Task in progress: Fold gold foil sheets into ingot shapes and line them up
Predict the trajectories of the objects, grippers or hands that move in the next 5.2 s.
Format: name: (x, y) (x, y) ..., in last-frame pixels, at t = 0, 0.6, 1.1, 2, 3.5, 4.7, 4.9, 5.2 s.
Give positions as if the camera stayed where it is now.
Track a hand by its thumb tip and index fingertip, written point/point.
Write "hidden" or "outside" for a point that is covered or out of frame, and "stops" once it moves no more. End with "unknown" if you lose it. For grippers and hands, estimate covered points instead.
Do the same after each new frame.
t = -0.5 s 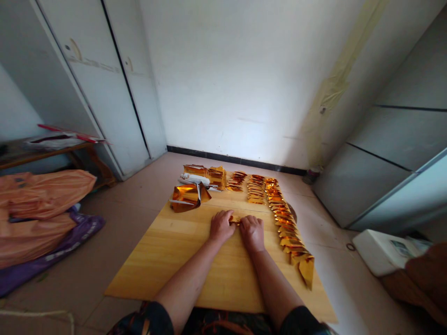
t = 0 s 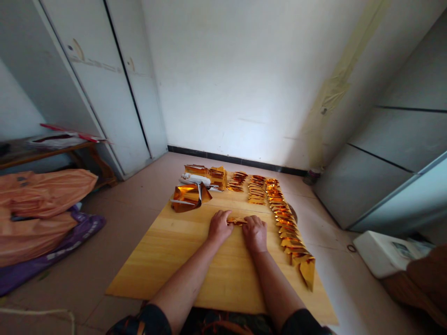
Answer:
folded gold foil ingot: (237, 221) (237, 221) (237, 221) (237, 193) stops
gold foil sheet with white back: hidden hidden hidden hidden hidden (186, 198) (188, 198) (218, 213)
left hand: (230, 223)/(232, 212) (233, 221)/(232, 212) (233, 220)/(231, 211) (223, 218)/(222, 202) (222, 218)/(223, 204) (184, 212)/(189, 203) (189, 209)/(192, 210) (215, 224)/(217, 227)
right hand: (247, 223)/(244, 221) (247, 222)/(245, 224) (246, 221)/(244, 221) (242, 194)/(242, 196) (240, 195)/(239, 195) (234, 231)/(231, 236) (234, 232)/(231, 236) (239, 229)/(234, 222)

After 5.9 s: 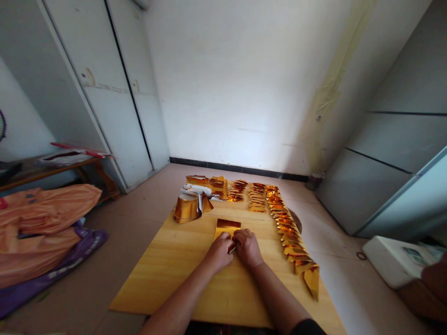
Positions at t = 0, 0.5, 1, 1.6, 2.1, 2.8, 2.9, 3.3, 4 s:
gold foil sheet with white back: (228, 232) (224, 228) (232, 231) (234, 245) (230, 245) (236, 245) (236, 245) (234, 242) (236, 239)
left hand: (230, 253)/(236, 250) (221, 226)/(219, 222) (226, 233)/(225, 228) (230, 240)/(225, 224) (227, 242)/(228, 221) (229, 242)/(235, 230) (230, 241)/(237, 235) (236, 270)/(241, 254) (234, 244)/(235, 251)
right hand: (238, 240)/(232, 242) (246, 226)/(254, 216) (243, 226)/(249, 219) (240, 239)/(236, 224) (237, 239)/(236, 225) (241, 237)/(240, 234) (241, 236)/(240, 234) (241, 236)/(241, 236) (246, 248)/(241, 238)

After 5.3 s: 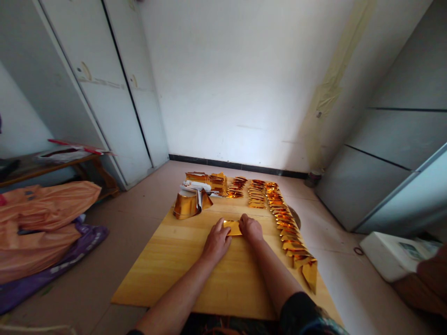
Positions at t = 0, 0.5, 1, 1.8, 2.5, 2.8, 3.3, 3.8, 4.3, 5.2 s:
left hand: (228, 237)/(231, 232) (227, 237)/(233, 231) (229, 236)/(231, 234) (230, 233)/(229, 233) (229, 235)/(229, 233) (222, 236)/(230, 233) (229, 240)/(229, 230) (228, 237)/(231, 229) (231, 238)/(232, 227) (227, 225)/(225, 228)
right hand: (241, 221)/(241, 222) (241, 220)/(242, 221) (242, 220)/(241, 221) (246, 222)/(247, 219) (246, 235)/(243, 232) (253, 231)/(247, 233) (247, 236)/(242, 235) (246, 237)/(243, 236) (247, 229)/(245, 221) (242, 225)/(240, 226)

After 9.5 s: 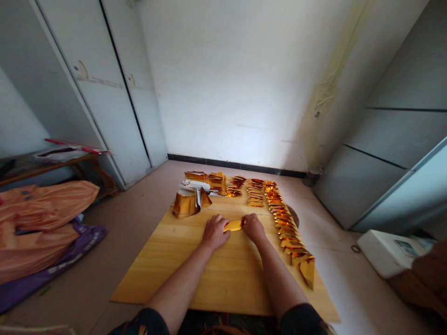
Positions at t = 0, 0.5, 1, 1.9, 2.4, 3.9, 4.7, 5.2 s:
right hand: (245, 223)/(243, 219) (248, 224)/(244, 225) (246, 231)/(242, 231) (245, 226)/(245, 229) (244, 226)/(244, 228) (234, 229)/(239, 226) (246, 227)/(242, 227) (244, 226)/(242, 225)

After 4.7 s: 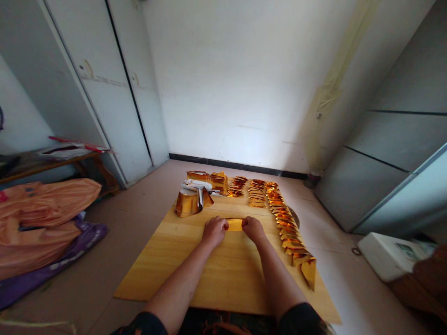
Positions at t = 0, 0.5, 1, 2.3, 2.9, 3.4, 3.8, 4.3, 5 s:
left hand: (221, 228)/(227, 228) (224, 231)/(228, 226) (224, 231)/(228, 232) (224, 231)/(228, 217) (224, 231)/(228, 228) (224, 233)/(228, 232) (223, 234)/(228, 232) (222, 237)/(229, 235) (227, 245)/(229, 236)
right hand: (247, 227)/(243, 227) (245, 226)/(243, 226) (246, 227)/(243, 230) (243, 230)/(244, 228) (246, 231)/(243, 230) (248, 233)/(243, 231) (249, 236)/(244, 235) (250, 234)/(244, 236) (239, 228)/(244, 217)

